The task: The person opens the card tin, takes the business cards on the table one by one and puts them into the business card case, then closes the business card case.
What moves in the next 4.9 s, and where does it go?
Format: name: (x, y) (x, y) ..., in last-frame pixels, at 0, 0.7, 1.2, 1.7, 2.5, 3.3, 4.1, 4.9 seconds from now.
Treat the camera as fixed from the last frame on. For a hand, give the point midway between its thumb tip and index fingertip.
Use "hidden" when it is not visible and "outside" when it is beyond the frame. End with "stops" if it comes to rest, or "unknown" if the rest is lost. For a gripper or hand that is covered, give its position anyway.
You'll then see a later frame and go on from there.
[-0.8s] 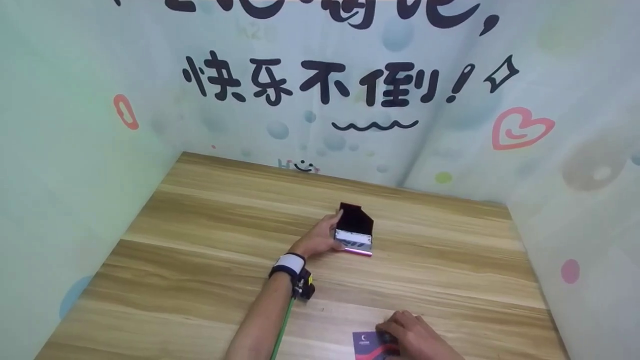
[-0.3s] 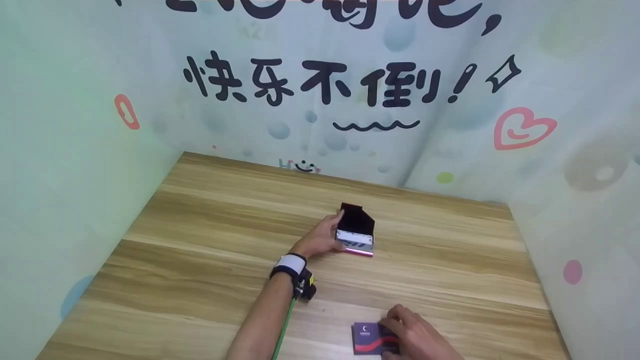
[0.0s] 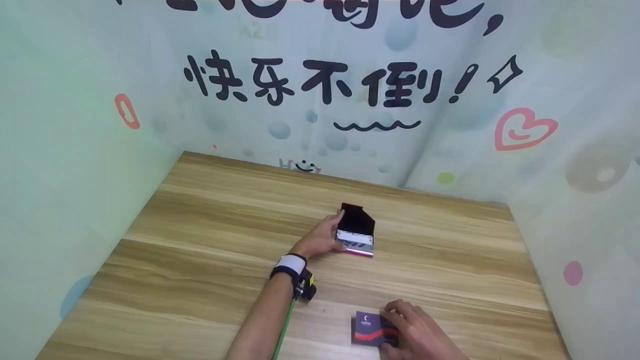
dark blue business card with red stripe: (378, 329) (383, 286) (381, 253) (374, 240) (362, 229) (355, 229) (354, 231) (353, 237)
right hand: (379, 321) (388, 281) (386, 251) (378, 235) (368, 223) (357, 226) (357, 226) (356, 234)

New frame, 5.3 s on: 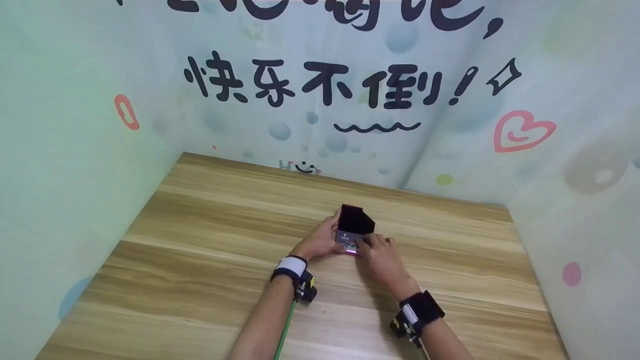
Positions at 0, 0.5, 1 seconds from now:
right hand: (358, 238) (358, 235) (371, 223)

